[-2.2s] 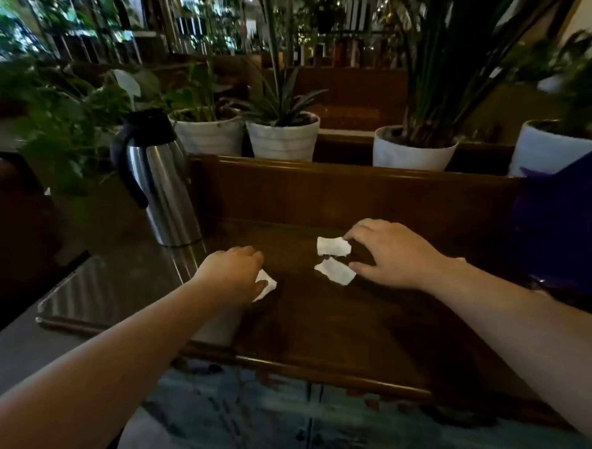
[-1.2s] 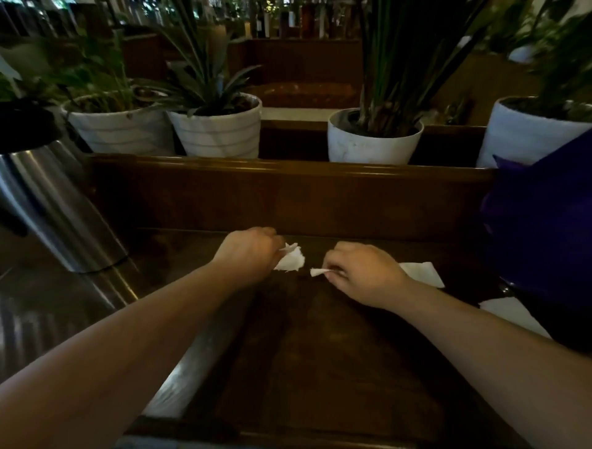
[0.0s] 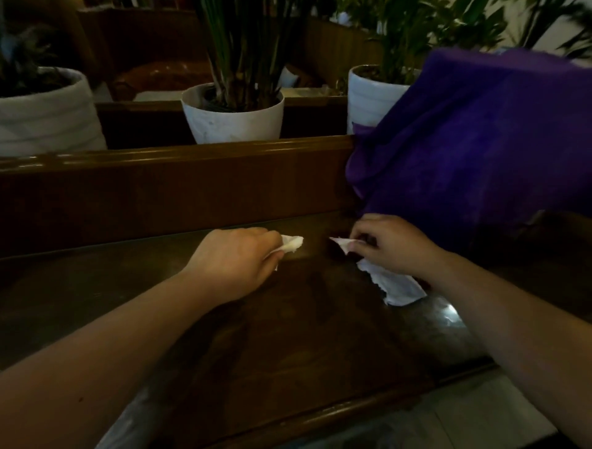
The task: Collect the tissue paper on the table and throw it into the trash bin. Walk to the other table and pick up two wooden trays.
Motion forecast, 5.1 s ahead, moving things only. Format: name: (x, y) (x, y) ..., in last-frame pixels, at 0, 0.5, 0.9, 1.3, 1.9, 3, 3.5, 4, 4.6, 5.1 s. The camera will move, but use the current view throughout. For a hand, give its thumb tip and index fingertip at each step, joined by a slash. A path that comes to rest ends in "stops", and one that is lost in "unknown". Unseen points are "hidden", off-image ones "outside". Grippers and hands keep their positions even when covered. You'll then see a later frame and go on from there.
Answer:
small white tissue piece: (289, 243) (343, 258) (397, 291) (486, 448) outside outside hidden hidden hidden hidden
small white tissue piece: (290, 243) (345, 258) (399, 291) (487, 448) outside outside hidden hidden hidden hidden
small white tissue piece: (343, 243) (377, 272) (417, 290) outside hidden hidden hidden hidden hidden hidden
square white tissue piece: (346, 244) (384, 272) (429, 295) outside hidden hidden hidden hidden hidden hidden
large white tissue piece: (394, 284) (400, 282) (440, 315) outside outside outside hidden hidden hidden hidden
left hand: (284, 252)/(285, 247) (342, 267)/(339, 259) (395, 300)/(388, 295) outside outside outside outside outside/(480, 413) (318, 401)/(296, 241) unknown
right hand: (347, 245)/(349, 246) (389, 283)/(387, 271) (428, 302)/(432, 300) outside outside outside outside/(491, 447) outside/(508, 371) (403, 358)/(403, 231) unknown

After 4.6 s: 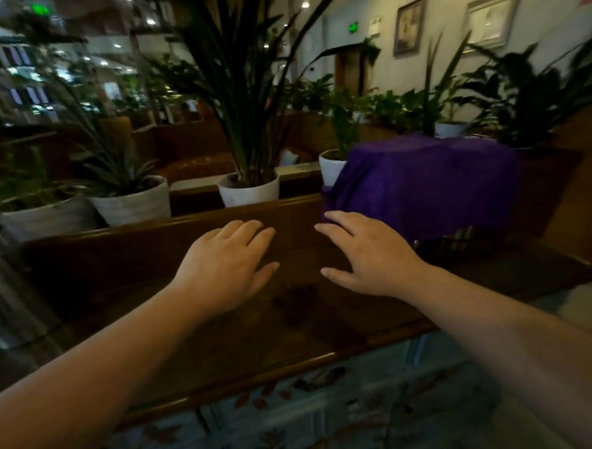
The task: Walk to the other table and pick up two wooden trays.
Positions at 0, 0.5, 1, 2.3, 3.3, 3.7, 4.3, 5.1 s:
left hand: (280, 263)/(273, 223) (576, 411)/(543, 329) unknown
right hand: (321, 270)/(316, 222) outside unknown

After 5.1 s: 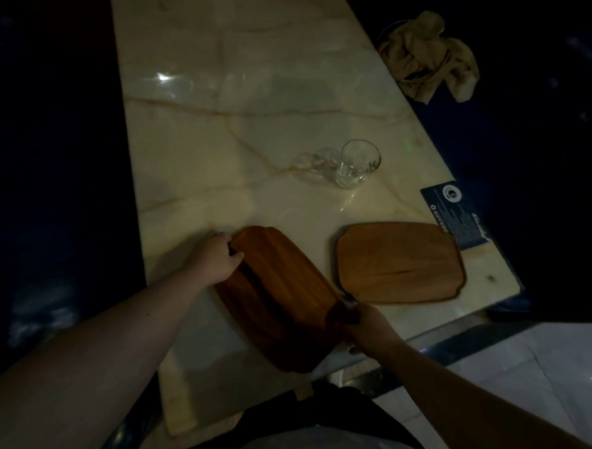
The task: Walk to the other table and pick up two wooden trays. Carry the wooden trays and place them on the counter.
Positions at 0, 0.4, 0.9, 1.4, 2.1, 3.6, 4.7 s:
dark-striped wooden tray: (280, 296) (320, 279) (404, 258) (411, 261) (407, 262) hidden hidden
left hand: (242, 252)/(230, 247) (254, 245)/(247, 260) (333, 247)/(328, 260) (343, 256)/(338, 270) (354, 253)/(335, 259) unknown
right hand: (333, 326)/(339, 325) (386, 277)/(388, 282) (455, 231)/(459, 236) (454, 230)/(455, 232) (453, 258)/(451, 251) unknown

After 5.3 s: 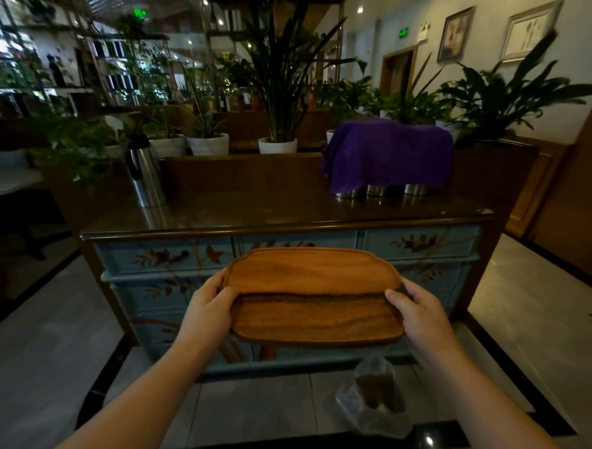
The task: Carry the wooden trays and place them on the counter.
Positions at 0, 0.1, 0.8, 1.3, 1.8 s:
dark-striped wooden tray: (314, 295) (308, 267) (270, 197) (261, 197) (266, 199)
left hand: (236, 280)/(247, 266) (242, 256)/(252, 245) (233, 190)/(229, 188) (233, 192)/(231, 193) (239, 196)/(237, 198)
right hand: (387, 285)/(376, 274) (371, 261)/(363, 252) (301, 189)/(310, 186) (285, 191)/(293, 190) (289, 194)/(294, 193)

